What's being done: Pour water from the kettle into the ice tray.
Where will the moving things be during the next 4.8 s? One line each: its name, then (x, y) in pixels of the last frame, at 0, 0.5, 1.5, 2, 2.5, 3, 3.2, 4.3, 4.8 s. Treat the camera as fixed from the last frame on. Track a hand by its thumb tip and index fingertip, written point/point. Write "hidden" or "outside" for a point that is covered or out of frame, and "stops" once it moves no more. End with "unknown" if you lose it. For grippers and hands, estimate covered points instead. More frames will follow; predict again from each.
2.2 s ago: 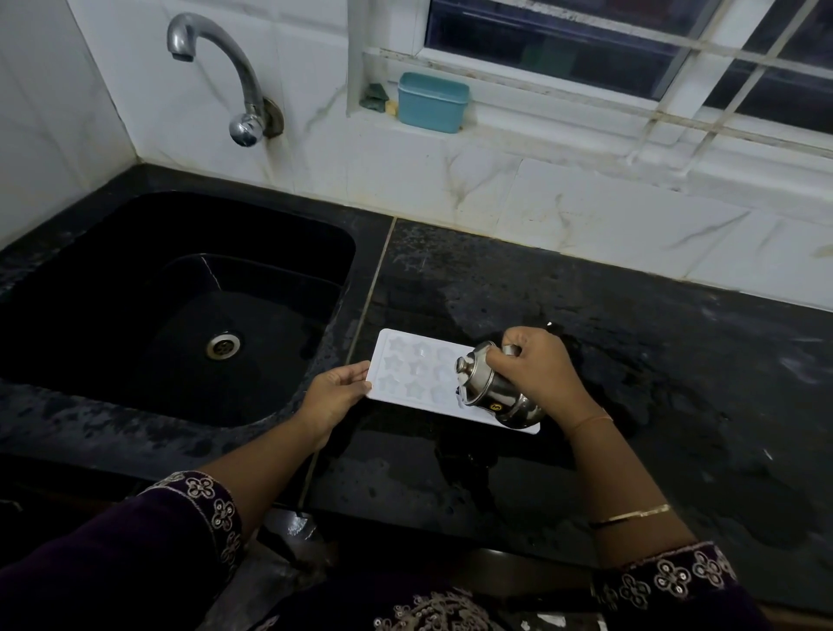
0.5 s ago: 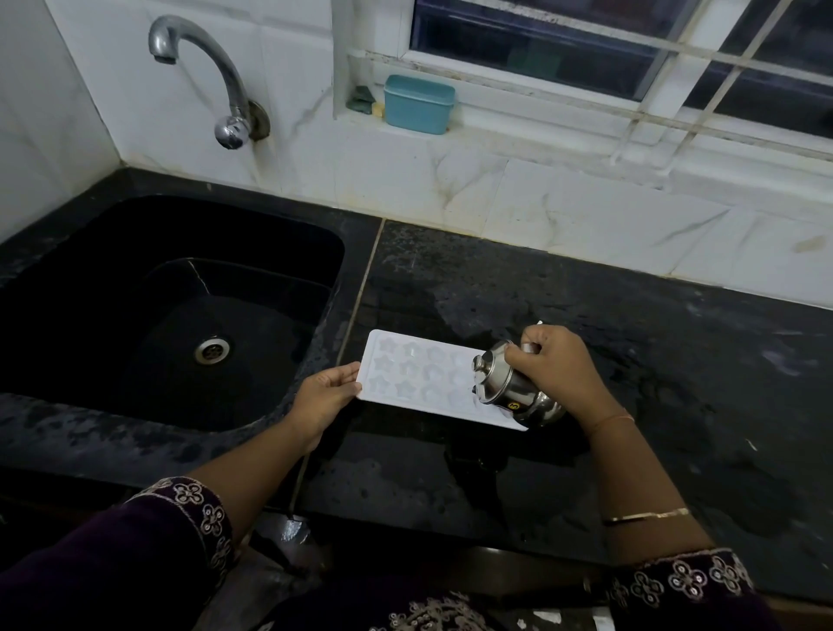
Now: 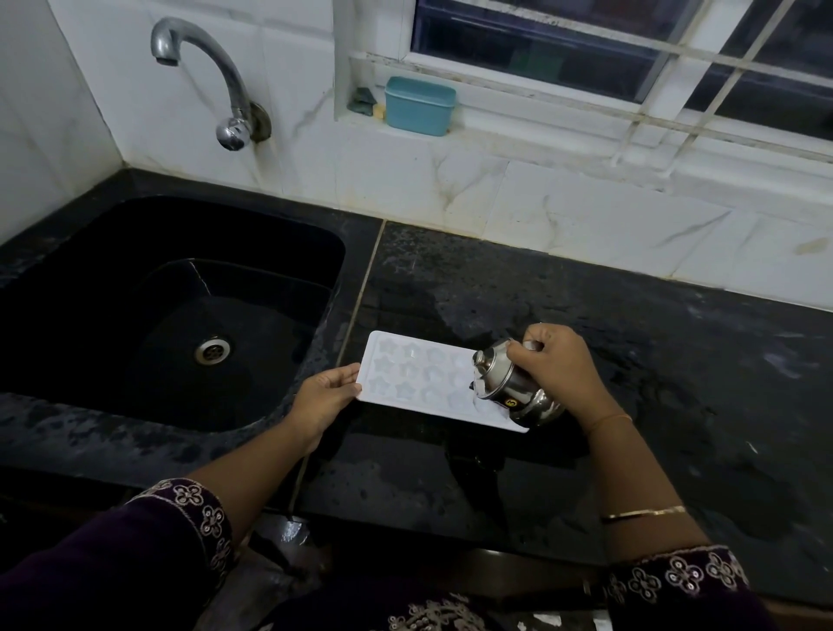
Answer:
small steel kettle: (517, 384) (513, 366) (516, 361) (515, 351) (515, 344) (512, 341) (516, 341) (534, 349) (536, 352)
right hand: (512, 343)/(536, 359) (507, 326)/(529, 342) (513, 322)/(533, 337) (513, 312)/(531, 326) (506, 304)/(526, 320) (503, 301)/(524, 317) (508, 301)/(528, 318) (532, 310)/(549, 325) (533, 315)/(551, 331)

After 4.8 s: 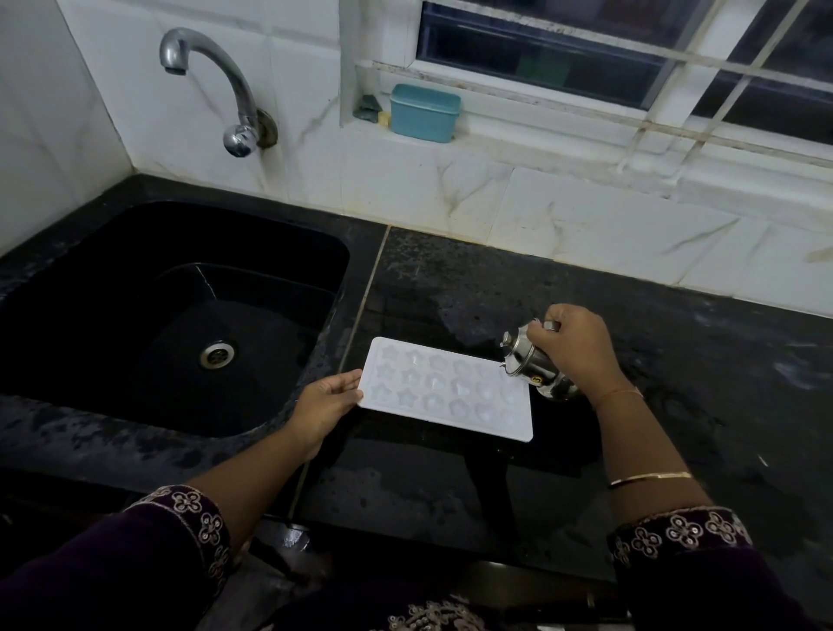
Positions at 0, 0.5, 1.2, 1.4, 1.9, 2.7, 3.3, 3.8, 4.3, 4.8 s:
small steel kettle: (539, 360) (544, 359) (536, 383) (535, 382) (532, 386) (539, 397) (532, 397) (531, 397) (547, 400) (562, 412)
right hand: (536, 323)/(554, 339) (544, 319)/(560, 335) (535, 348)/(556, 362) (534, 344)/(554, 359) (527, 348)/(549, 365) (536, 359)/(560, 375) (521, 357)/(544, 373) (520, 359)/(543, 373) (544, 359)/(569, 374) (555, 370)/(581, 386)

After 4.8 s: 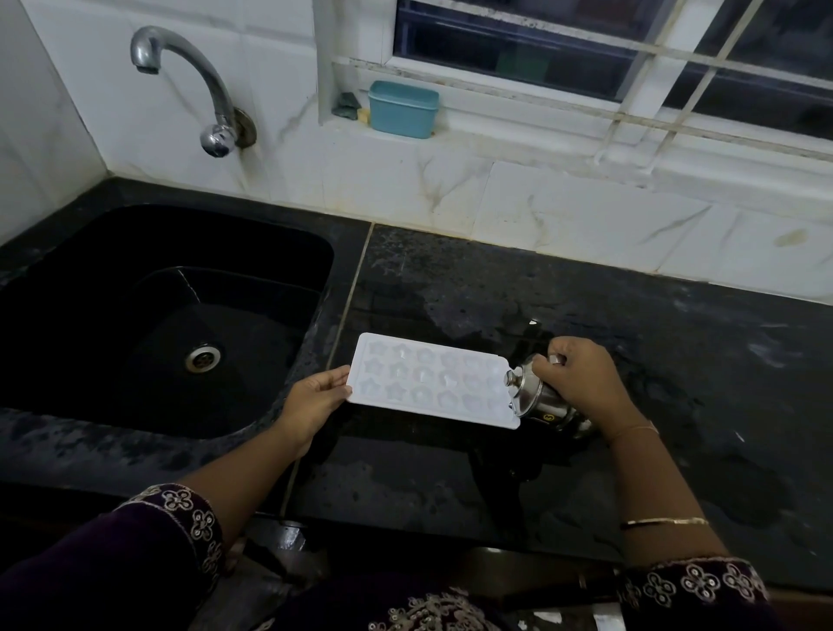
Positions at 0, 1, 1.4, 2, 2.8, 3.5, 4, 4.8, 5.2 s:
small steel kettle: (547, 397) (537, 388) (537, 388) (548, 375) (532, 366) (532, 367) (527, 361) (525, 346) (516, 340)
right hand: (538, 357)/(564, 371) (524, 351)/(543, 365) (524, 351)/(544, 364) (540, 338)/(563, 349) (517, 327)/(533, 338) (516, 328)/(533, 339) (512, 323)/(529, 333) (507, 310)/(524, 316) (498, 306)/(513, 312)

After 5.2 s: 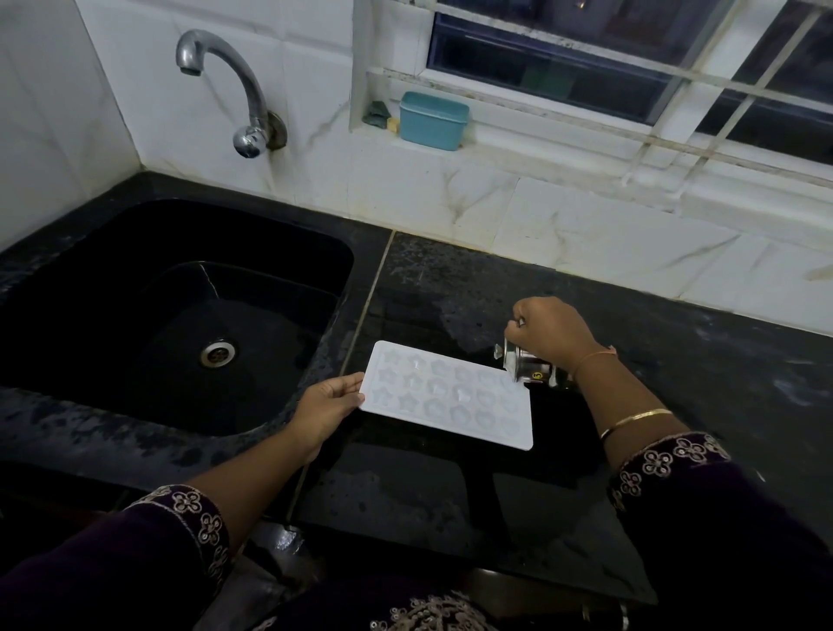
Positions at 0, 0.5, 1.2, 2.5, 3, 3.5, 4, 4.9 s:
small steel kettle: (535, 360) (530, 359) (528, 357) (540, 371) (532, 359) (530, 358) (549, 368) (584, 385)
right hand: (518, 324)/(533, 331) (508, 321)/(523, 330) (507, 318)/(519, 329) (533, 329)/(542, 346) (511, 321)/(521, 332) (506, 319)/(516, 333) (566, 325)/(576, 348) (619, 387)/(596, 398)

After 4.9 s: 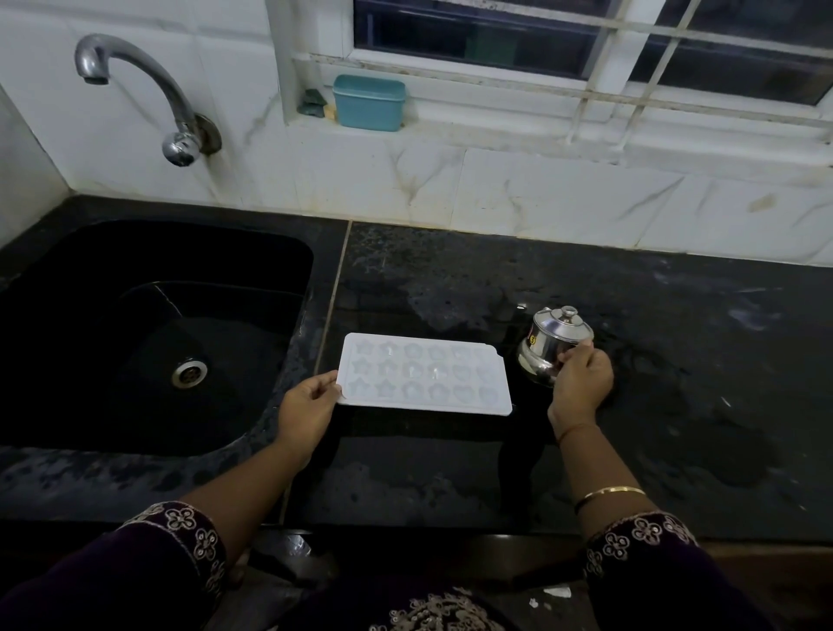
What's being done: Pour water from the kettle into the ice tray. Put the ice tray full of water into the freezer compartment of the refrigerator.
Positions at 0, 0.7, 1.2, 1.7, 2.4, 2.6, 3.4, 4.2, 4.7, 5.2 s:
white plastic ice tray: (423, 373) (423, 374) (424, 374) (423, 374) (423, 374) (421, 379) (422, 396) (431, 470) (519, 629) outside
left hand: (335, 387)/(338, 372) (334, 387)/(339, 373) (337, 388)/(340, 373) (336, 384)/(322, 370) (342, 376)/(355, 380) (337, 378)/(348, 382) (320, 404)/(332, 398) (326, 440)/(342, 442) (411, 525)/(401, 544) outside
right hand: (585, 340)/(565, 355) (565, 363)/(549, 372) (555, 352)/(550, 367) (554, 358)/(541, 378) (500, 373)/(498, 388) (500, 380)/(500, 397) (508, 392)/(504, 404) (545, 497)/(530, 510) outside outside

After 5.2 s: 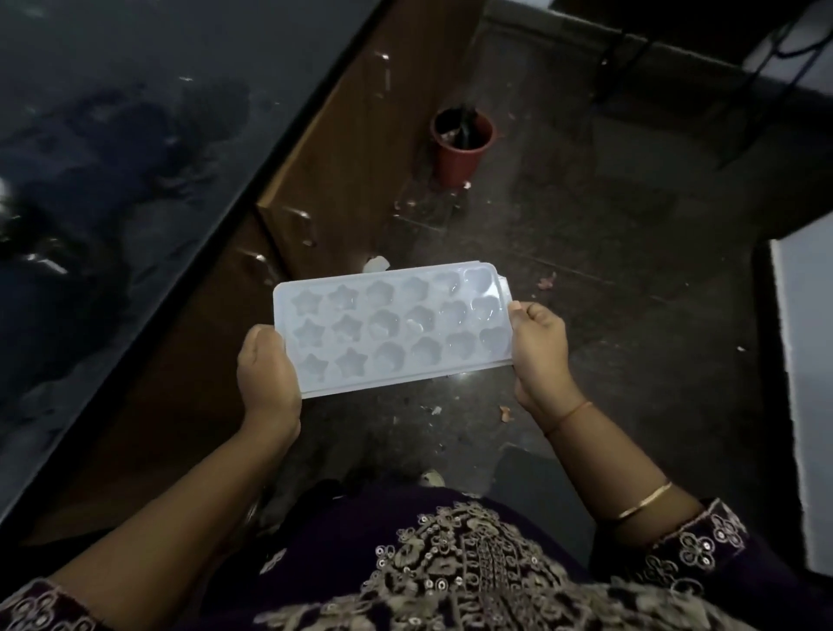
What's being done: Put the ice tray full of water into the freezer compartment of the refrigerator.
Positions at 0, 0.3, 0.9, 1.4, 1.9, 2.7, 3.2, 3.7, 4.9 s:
white plastic ice tray: (396, 327) (495, 318) (640, 298) (755, 343) outside outside outside outside outside
left hand: (275, 339)/(272, 355) (394, 302)/(401, 301) (564, 224)/(588, 243) (713, 240)/(730, 274) outside outside outside outside outside
right hand: (509, 307)/(495, 315) (606, 320)/(588, 322) (750, 369)/(731, 360) outside outside outside outside outside outside

